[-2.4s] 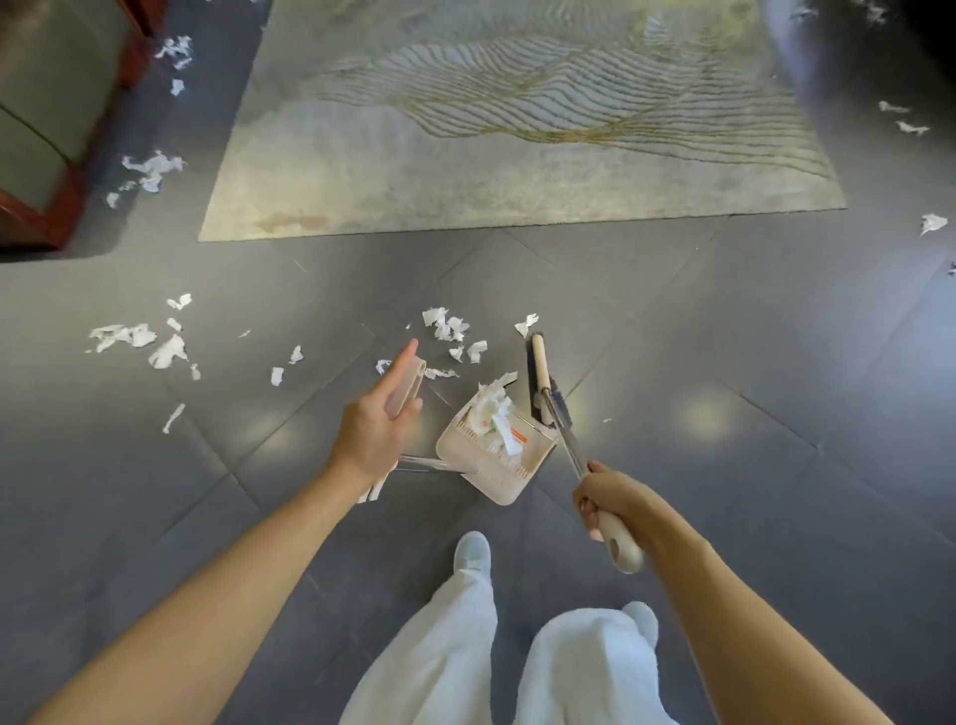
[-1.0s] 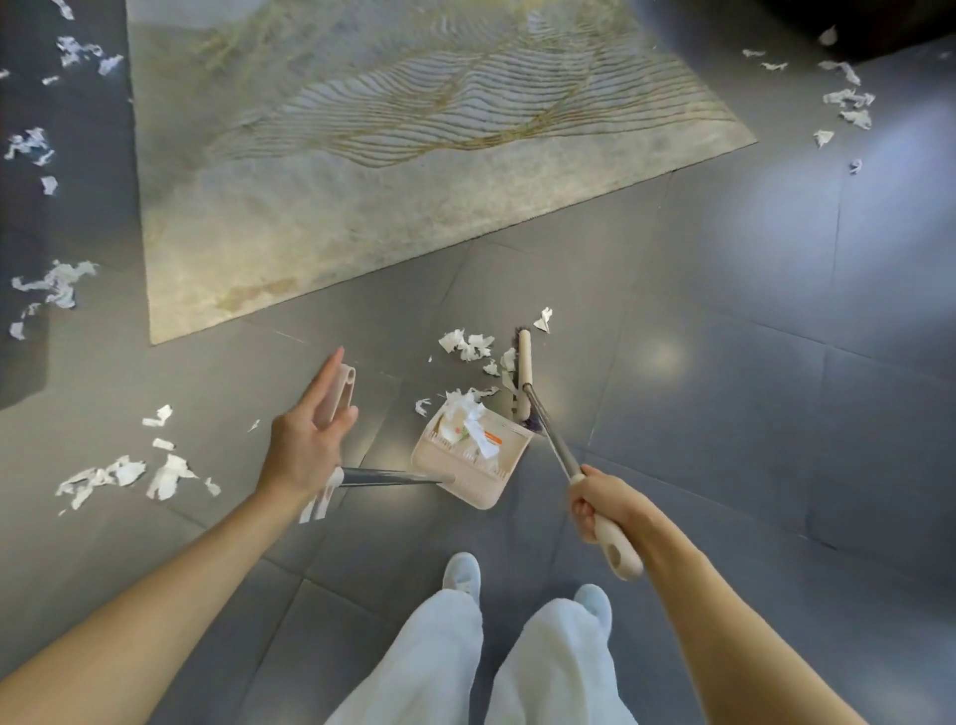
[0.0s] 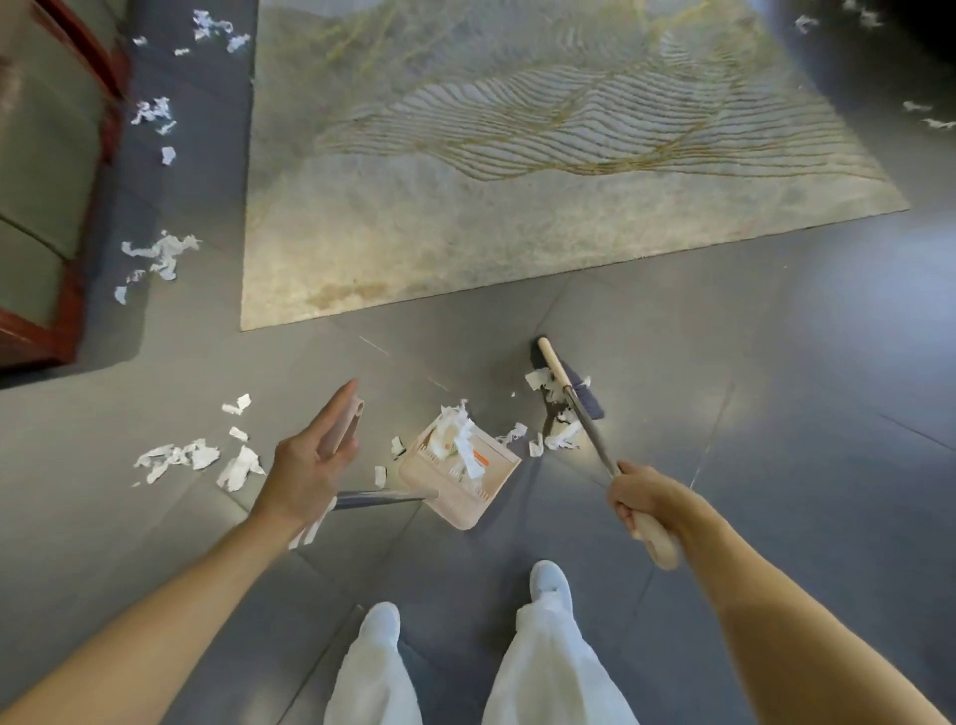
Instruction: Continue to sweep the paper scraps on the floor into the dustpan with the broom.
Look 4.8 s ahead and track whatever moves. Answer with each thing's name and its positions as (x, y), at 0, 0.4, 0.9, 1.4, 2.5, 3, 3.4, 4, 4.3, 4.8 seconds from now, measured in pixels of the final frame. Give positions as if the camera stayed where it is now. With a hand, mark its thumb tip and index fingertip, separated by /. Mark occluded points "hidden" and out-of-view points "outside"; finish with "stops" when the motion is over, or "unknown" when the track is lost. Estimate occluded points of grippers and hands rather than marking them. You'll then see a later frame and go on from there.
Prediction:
beige broom with metal pole: (584, 420) (466, 505) (519, 475) (547, 413) (647, 577) (588, 571) (608, 595) (548, 550) (433, 528) (322, 555)
beige long-handled dustpan: (456, 474) (334, 545) (348, 555) (509, 534) (552, 659) (546, 617) (542, 607) (468, 622) (388, 667) (226, 720)
heap of white paper scraps: (456, 441) (339, 506) (352, 518) (495, 501) (562, 633) (549, 595) (547, 587) (453, 597) (372, 648) (208, 703)
cluster of white paper scraps: (556, 414) (424, 483) (420, 482) (518, 450) (571, 617) hidden hidden hidden hidden hidden
left hand: (356, 437)/(355, 378) (267, 483)/(265, 428) (297, 514)/(296, 454) (420, 540)/(403, 478) (463, 602)/(444, 537) (465, 538)/(445, 476) (459, 555)/(438, 494) (357, 643)/(314, 589) outside/(194, 700) outside
right hand: (624, 507)/(610, 485) (480, 603)/(475, 581) (528, 582)/(522, 542) (617, 475)/(593, 457) (787, 680)/(718, 596) (682, 693)/(640, 639) (734, 702)/(674, 650) (677, 635)/(611, 558) (517, 588)/(489, 566) (374, 606)/(366, 612)

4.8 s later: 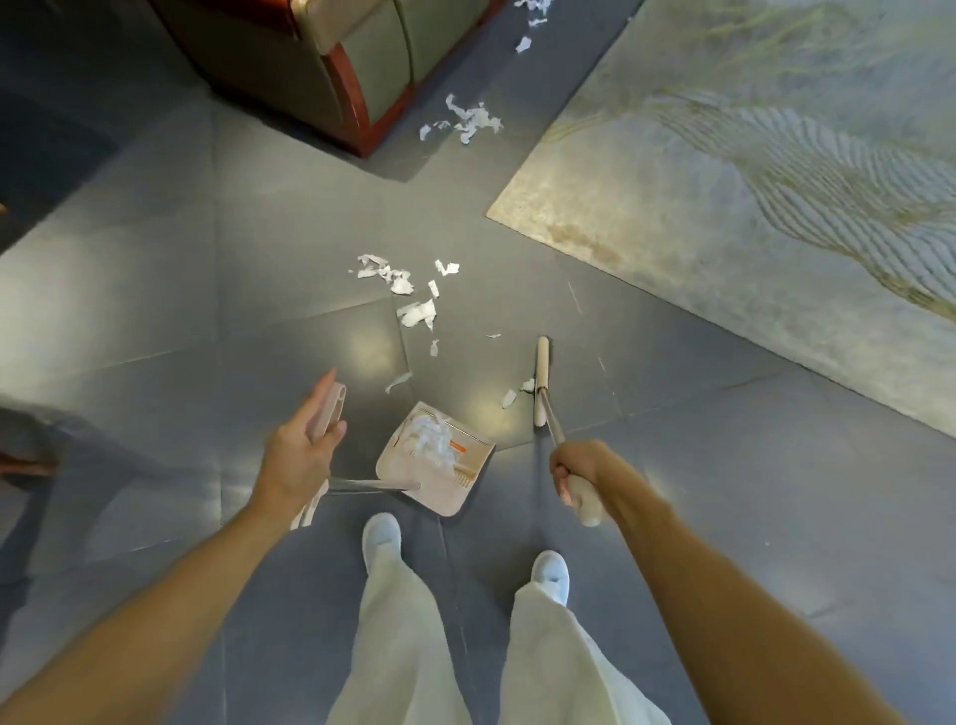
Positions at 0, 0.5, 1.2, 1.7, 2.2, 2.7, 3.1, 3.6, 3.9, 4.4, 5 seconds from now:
beige broom with metal pole: (550, 414) (350, 311) (357, 212) (404, 164) (360, 201) (347, 145) (357, 169) (382, 219) (375, 199) (384, 233) (418, 250)
beige long-handled dustpan: (433, 460) (263, 365) (235, 319) (328, 236) (311, 244) (290, 233) (314, 205) (329, 243) (331, 257) (337, 261) (359, 282)
heap of white paper scraps: (430, 441) (264, 349) (235, 302) (320, 221) (307, 229) (287, 221) (309, 196) (324, 231) (326, 245) (332, 249) (354, 264)
cluster of white paper scraps: (406, 290) (406, 290) (406, 290) (347, 195) (336, 201) (320, 194) (343, 214) (352, 237) (348, 233) (356, 247) (355, 263)
left hand: (343, 424)/(333, 368) (196, 332)/(187, 281) (178, 294)/(164, 244) (251, 220)/(224, 183) (239, 245)/(213, 208) (217, 244)/(187, 207) (258, 226)/(221, 197) (280, 259)/(242, 223) (281, 269)/(244, 242) (279, 259)/(243, 233) (284, 265)/(251, 231)
right hand: (558, 478)/(556, 477) (357, 355)/(350, 346) (376, 264)/(369, 258) (433, 201)/(434, 205) (394, 229)/(390, 235) (381, 175)/(379, 180) (401, 185)/(396, 189) (450, 225)/(435, 230) (435, 195)/(421, 197) (457, 234)/(436, 235) (511, 245)/(478, 241)

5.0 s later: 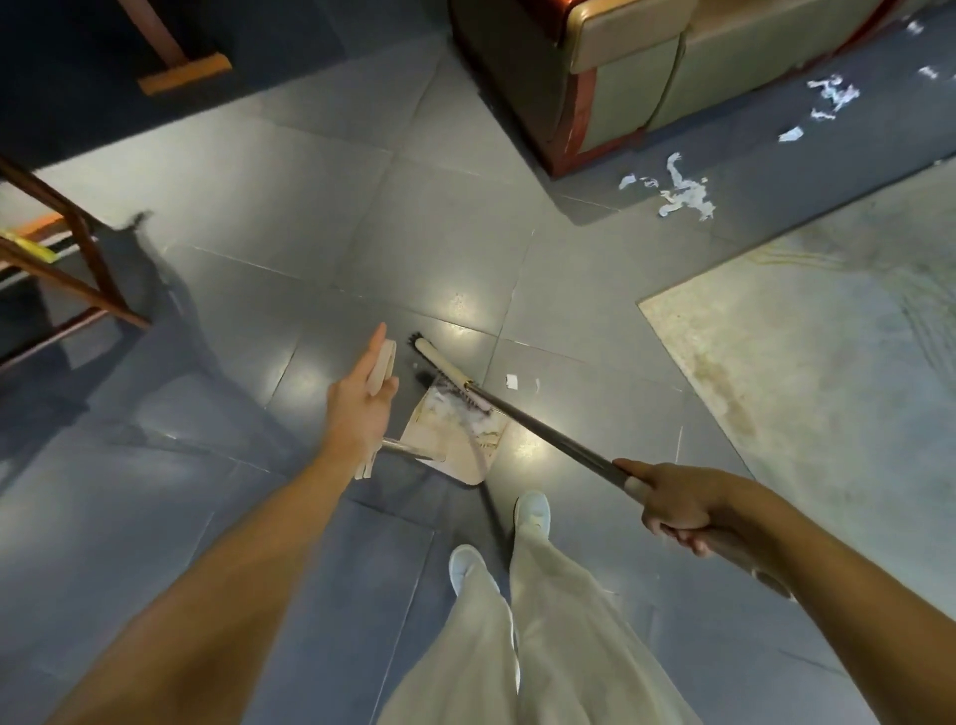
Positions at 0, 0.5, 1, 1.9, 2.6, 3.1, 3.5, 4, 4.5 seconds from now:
beige broom with metal pole: (538, 429) (553, 392) (440, 451) (349, 395) (285, 437) (700, 708) outside hidden hidden
beige long-handled dustpan: (454, 433) (428, 422) (376, 433) (193, 408) (246, 377) (625, 577) outside hidden hidden
heap of white paper scraps: (460, 410) (444, 400) (385, 413) (211, 385) (252, 351) (650, 567) outside hidden hidden
left hand: (389, 376)/(376, 324) (369, 360)/(362, 307) (355, 356)/(360, 302) (166, 338)/(175, 286) (219, 311)/(243, 263) (629, 474)/(685, 406) outside unknown
right hand: (646, 514)/(611, 458) (611, 476)/(597, 429) (460, 558)/(476, 499) (344, 476)/(370, 444) (241, 555)/(284, 507) outside outside unknown

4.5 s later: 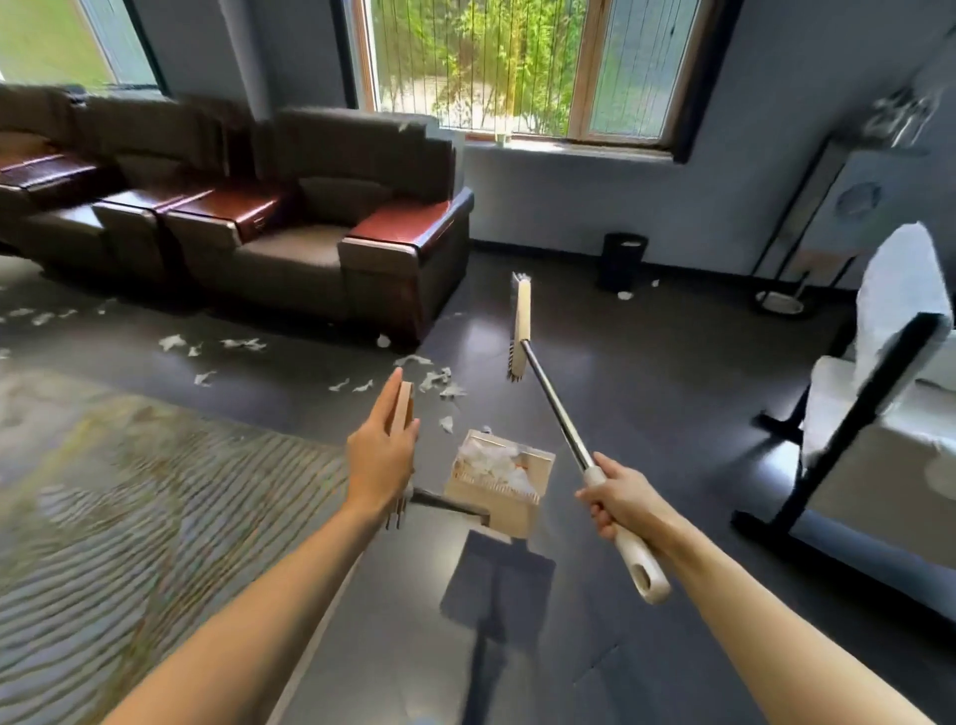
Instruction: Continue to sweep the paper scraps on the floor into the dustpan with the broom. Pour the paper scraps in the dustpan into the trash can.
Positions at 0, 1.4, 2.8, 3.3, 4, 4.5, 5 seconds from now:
beige broom with metal pole: (553, 401) (615, 153) (681, 115) (681, 121) (675, 128) (675, 137) (674, 142)
beige long-handled dustpan: (497, 484) (582, 165) (632, 134) (633, 139) stops
heap of white paper scraps: (497, 466) (583, 160) (637, 140) (636, 144) stops
left hand: (415, 415)/(394, 365) (566, 142)/(566, 123) (630, 157)/(641, 147) (634, 156)/(636, 160) (632, 167)/(639, 166) (626, 162)/(633, 165) (631, 168)/(646, 168)
right hand: (584, 499)/(577, 453) (608, 175)/(620, 170) (667, 129)/(682, 135) (668, 133)/(682, 140) (662, 141)/(675, 147) (663, 151)/(676, 154) (662, 156)/(674, 159)

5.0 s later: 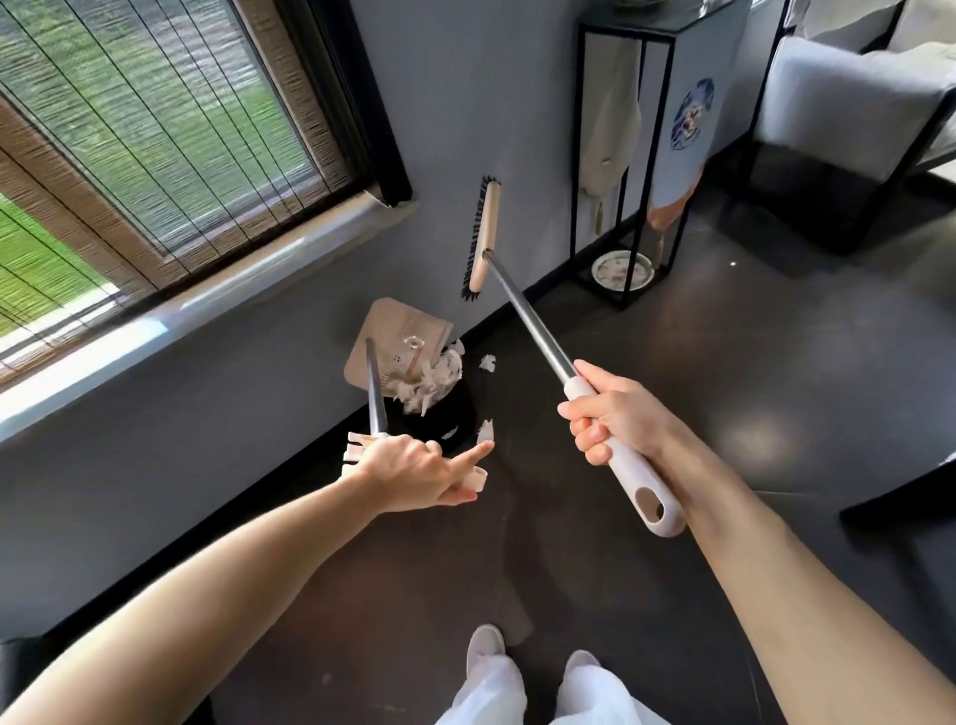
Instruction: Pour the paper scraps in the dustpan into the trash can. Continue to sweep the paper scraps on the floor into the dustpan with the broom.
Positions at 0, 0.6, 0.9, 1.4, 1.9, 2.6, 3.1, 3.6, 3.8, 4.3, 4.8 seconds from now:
beige broom with metal pole: (529, 317) (521, 334) (526, 360) (492, 428) (460, 617) outside outside outside outside outside outside
beige long-handled dustpan: (394, 350) (386, 366) (380, 346) (264, 407) outside outside hidden outside outside outside hidden
left hand: (482, 493)/(504, 431) (472, 518)/(484, 468) (454, 481)/(462, 431) (381, 532)/(393, 439) outside unknown
right hand: (559, 411)/(568, 359) (560, 435)/(564, 379) (564, 452)/(568, 399) (530, 547)/(545, 468) outside/(530, 626) outside outside outside outside outside outside

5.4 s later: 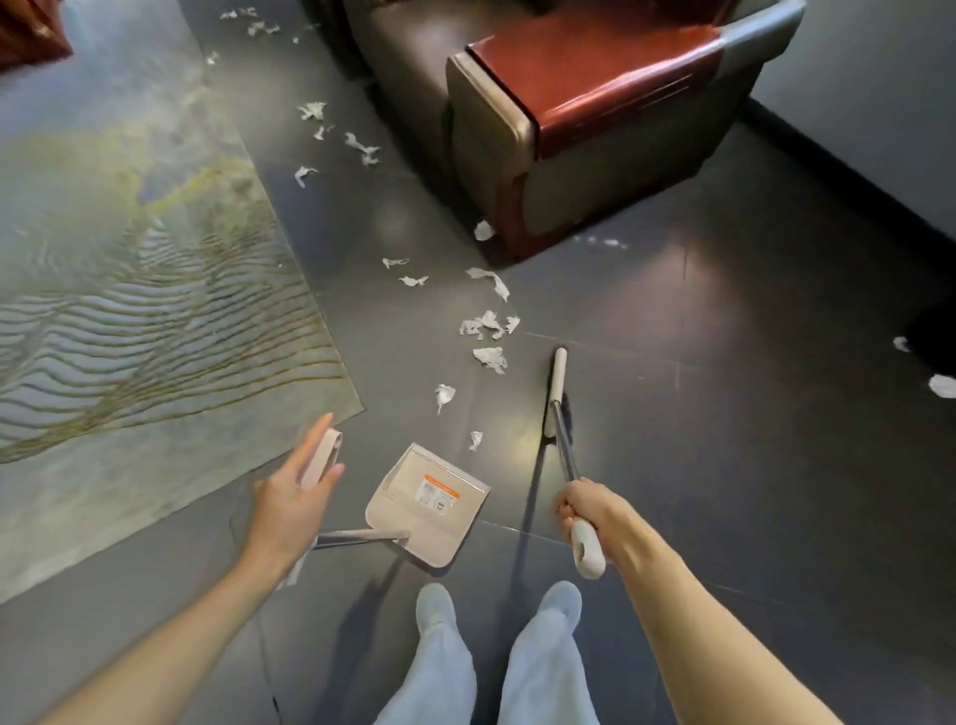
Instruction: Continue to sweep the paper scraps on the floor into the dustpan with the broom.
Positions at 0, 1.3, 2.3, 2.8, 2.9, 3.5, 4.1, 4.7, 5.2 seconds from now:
beige broom with metal pole: (563, 439) (504, 288) (509, 349) (547, 371) (554, 353) (538, 410) (527, 284) (477, 139) (437, 151)
beige long-handled dustpan: (426, 505) (451, 381) (445, 406) (457, 435) (460, 437) (472, 426) (465, 346) (411, 172) (367, 154)
cluster of white paper scraps: (488, 326) (490, 344) (466, 395) (462, 460) (458, 460) (464, 459) (461, 403) hidden hidden
left hand: (338, 465)/(327, 414) (389, 414)/(356, 384) (381, 402)/(349, 370) (383, 420)/(352, 385) (385, 426)/(355, 390) (400, 386)/(377, 349) (386, 322)/(359, 286) (348, 159)/(324, 128) (316, 141)/(298, 113)
right hand: (563, 515)/(554, 501) (566, 310)/(544, 309) (593, 380)/(573, 378) (671, 398)/(620, 375) (668, 387)/(616, 358) (623, 462)/(589, 436) (624, 312)/(582, 296) (528, 172)/(512, 160) (488, 171)/(475, 170)

